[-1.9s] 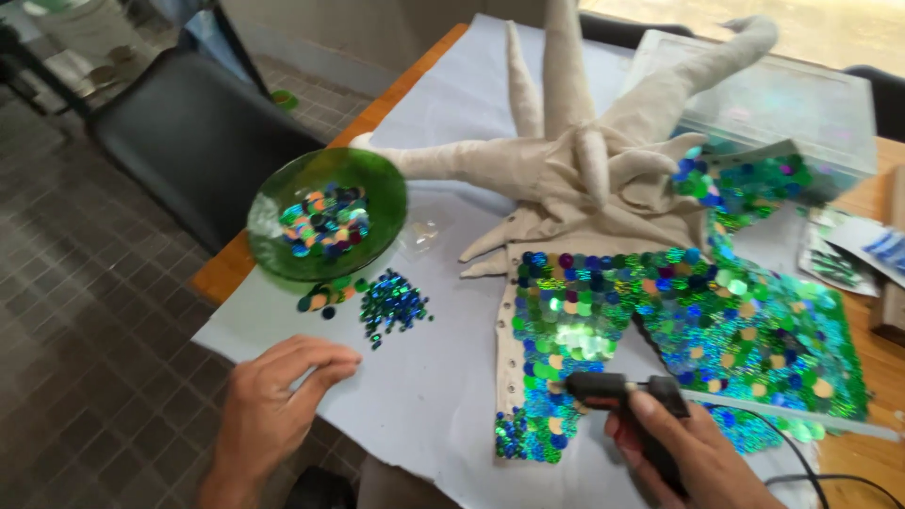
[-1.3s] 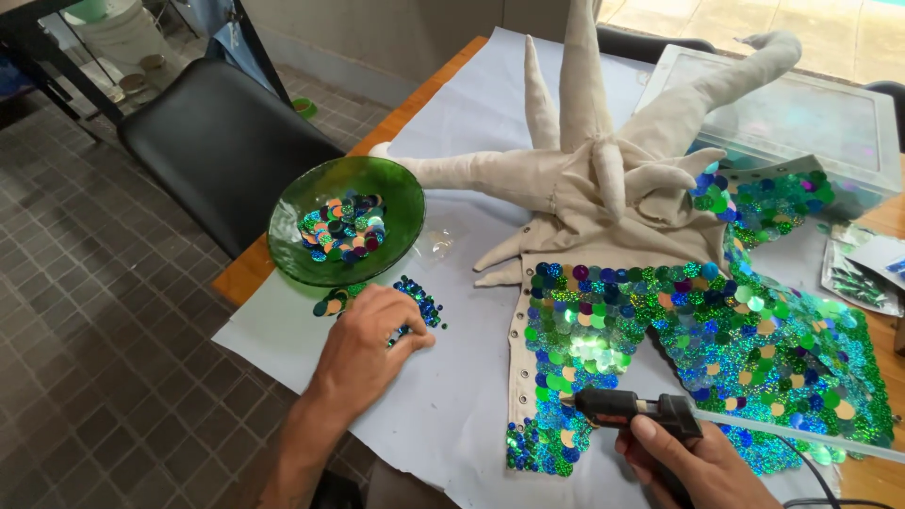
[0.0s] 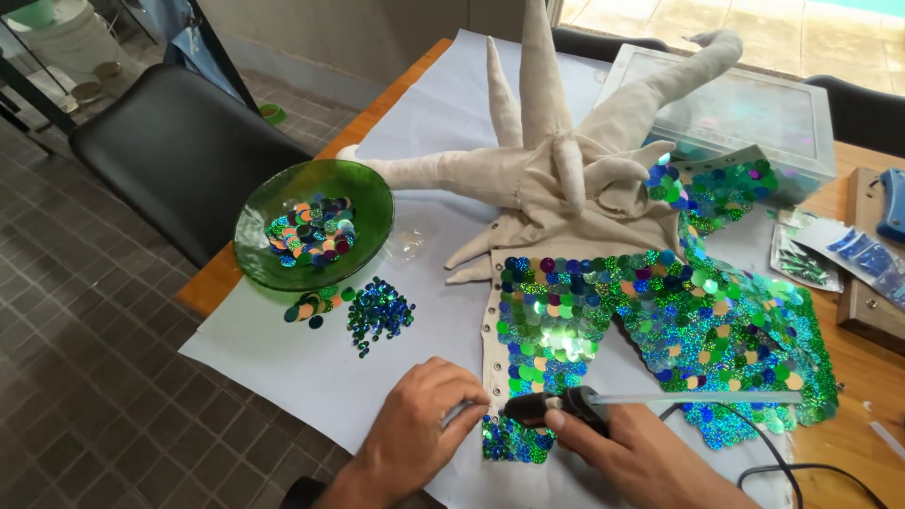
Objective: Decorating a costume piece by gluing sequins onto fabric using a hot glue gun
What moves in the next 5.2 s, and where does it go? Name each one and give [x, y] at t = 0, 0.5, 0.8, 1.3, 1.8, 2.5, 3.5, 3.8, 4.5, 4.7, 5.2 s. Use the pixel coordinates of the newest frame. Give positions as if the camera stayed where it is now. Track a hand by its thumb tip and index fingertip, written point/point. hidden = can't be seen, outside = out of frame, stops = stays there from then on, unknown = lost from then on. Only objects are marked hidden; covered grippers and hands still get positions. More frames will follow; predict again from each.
black hot glue gun: [563, 410] [549, 404] [545, 404] [545, 397] [545, 398] [580, 403] [592, 406] [591, 409] [590, 409] [587, 408] [547, 405]
left hand: [488, 408]/[486, 402] [486, 408]/[485, 402] [484, 407]/[483, 403] [483, 406]/[482, 403] [487, 408]/[485, 405] [494, 416]/[493, 409] [460, 416]/[494, 410] [455, 413]/[480, 398] [414, 319]/[413, 320] [414, 318]/[410, 324] [459, 398]/[465, 399]
right hand: [570, 438]/[558, 430] [529, 404]/[575, 441] [525, 409]/[583, 443] [528, 400]/[570, 443] [525, 407]/[578, 437] [563, 404]/[598, 450] [570, 409]/[595, 454] [569, 412]/[599, 457] [570, 414]/[600, 458] [567, 414]/[594, 460] [528, 410]/[566, 453]

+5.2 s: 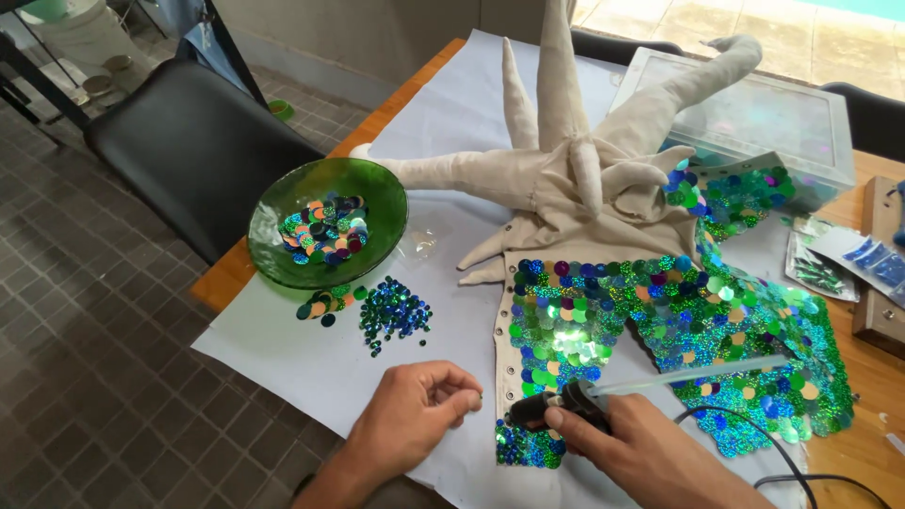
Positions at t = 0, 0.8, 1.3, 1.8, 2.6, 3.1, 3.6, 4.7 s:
black hot glue gun: [566, 407] [558, 407] [579, 406] [584, 407] [600, 406] [600, 404] stops
left hand: [477, 399]/[482, 400] [486, 416]/[485, 417] [502, 416]/[503, 416] [505, 416]/[510, 403] [471, 419]/[495, 417] [442, 418]/[477, 401] [520, 416]/[516, 385] [414, 353]/[407, 343]
right hand: [546, 412]/[584, 456] [538, 414]/[596, 445] [563, 406]/[600, 466] [567, 409]/[598, 460] [583, 408]/[592, 454] [584, 407]/[583, 446] [588, 395]/[587, 441] [593, 394]/[583, 431]

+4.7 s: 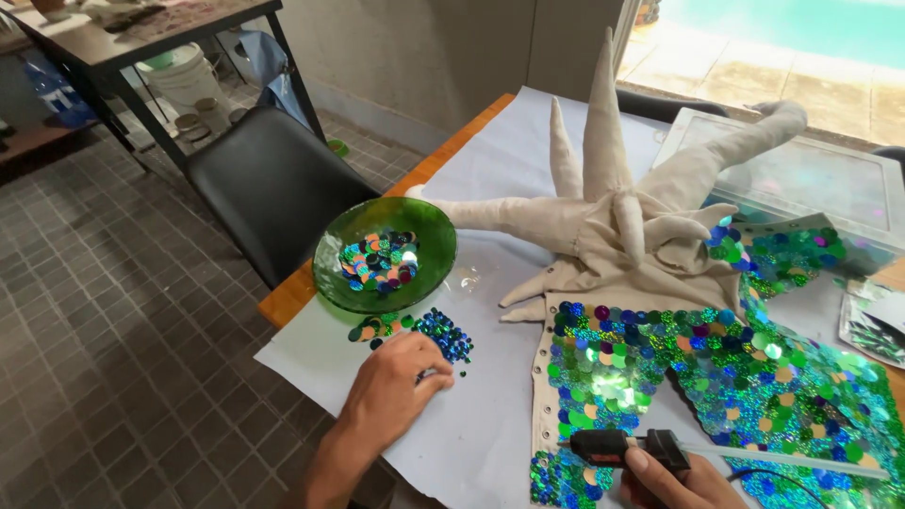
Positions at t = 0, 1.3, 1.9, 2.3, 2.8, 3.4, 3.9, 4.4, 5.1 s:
black hot glue gun: [639, 450] [592, 439] [585, 441] [593, 439] [612, 447] [651, 441] [648, 449] [652, 448] [655, 452]
left hand: [454, 385]/[448, 375] [529, 448]/[527, 449] [525, 449]/[523, 449] [529, 452]/[525, 452] [535, 457]/[528, 454] [478, 467]/[523, 447] [476, 474]/[513, 451] [476, 431]/[486, 394] [352, 343]/[355, 332]
right hand: [629, 445]/[617, 483] [570, 443]/[616, 489] [562, 444]/[627, 480] [604, 479]/[582, 453] [602, 460]/[618, 494] [640, 485]/[632, 478] [637, 465]/[641, 502] [634, 444]/[642, 503] [637, 441]/[632, 499]

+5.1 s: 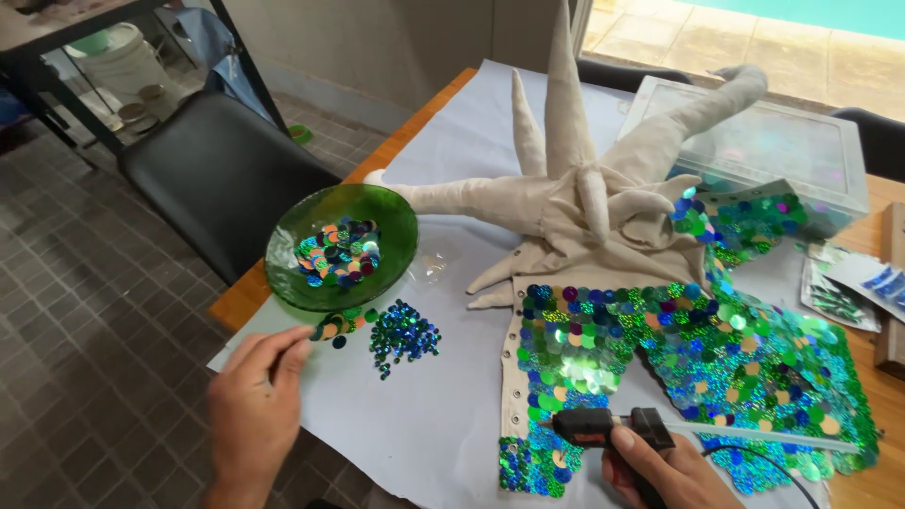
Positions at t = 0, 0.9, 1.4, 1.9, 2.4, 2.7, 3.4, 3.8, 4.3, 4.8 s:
left hand: [306, 342]/[309, 330] [374, 424]/[375, 433] [406, 434]/[402, 399] [418, 397]/[409, 402] [406, 397]/[380, 418] [370, 429]/[355, 437] outside [238, 377]/[231, 411] [736, 504]/[703, 484] outside
right hand: [609, 420]/[605, 477] [612, 427]/[599, 458] [606, 430]/[594, 450] [611, 429]/[595, 427] [611, 425]/[594, 430] [610, 426]/[587, 436] [610, 426]/[589, 432] [604, 431]/[587, 442] [608, 456]/[630, 486] [631, 469]/[623, 497]

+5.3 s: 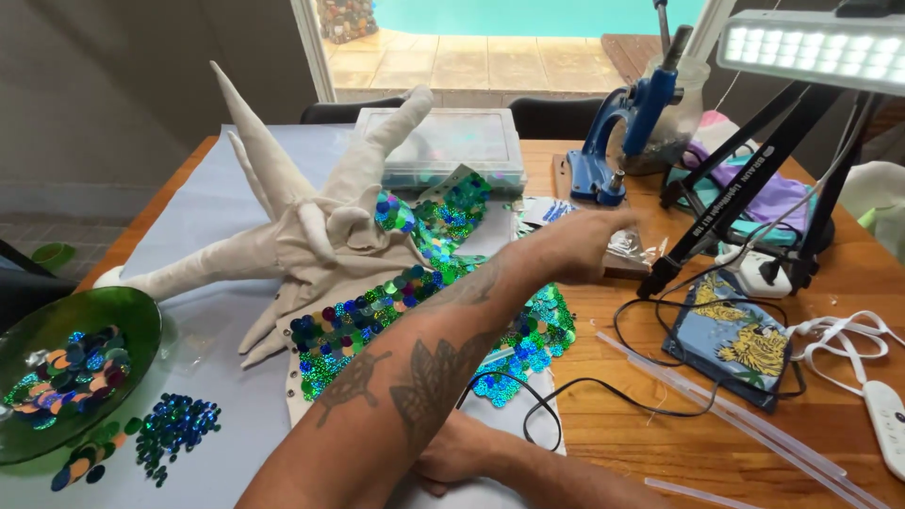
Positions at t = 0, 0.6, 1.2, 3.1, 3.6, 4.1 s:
black hot glue gun: hidden [413, 392] [482, 437] [492, 438] [497, 442] [455, 378]
left hand: [593, 259]/[640, 224] [577, 269]/[582, 288] [418, 336]/[447, 355] unknown
right hand: [422, 460]/[423, 475] [379, 400]/[400, 428] [470, 434]/[519, 469] [658, 356]/[648, 346] [512, 457]/[527, 458] [448, 426]/[431, 412]

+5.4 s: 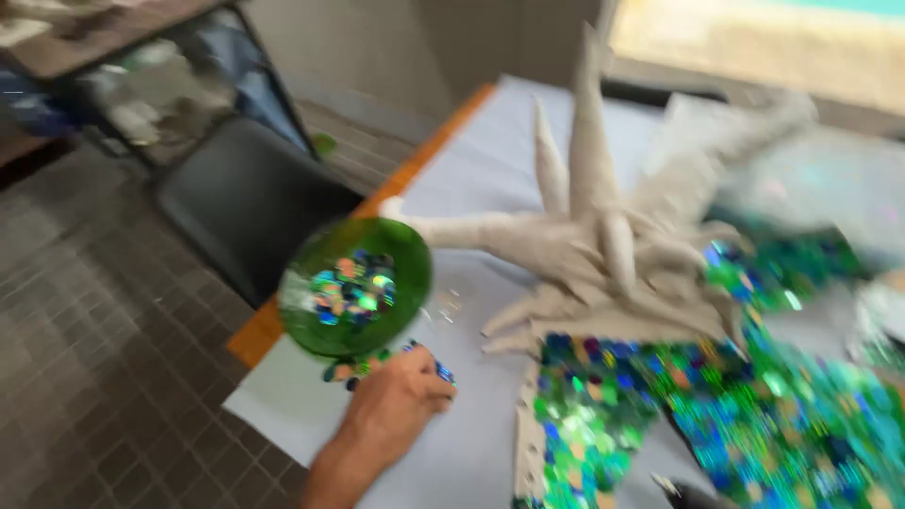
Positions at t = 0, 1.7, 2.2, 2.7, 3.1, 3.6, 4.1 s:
left hand: [444, 404]/[436, 399] [428, 410]/[424, 417] [428, 384]/[413, 410] [436, 421]/[440, 405] [434, 411]/[427, 414] [410, 457]/[432, 410] [444, 482]/[447, 421]

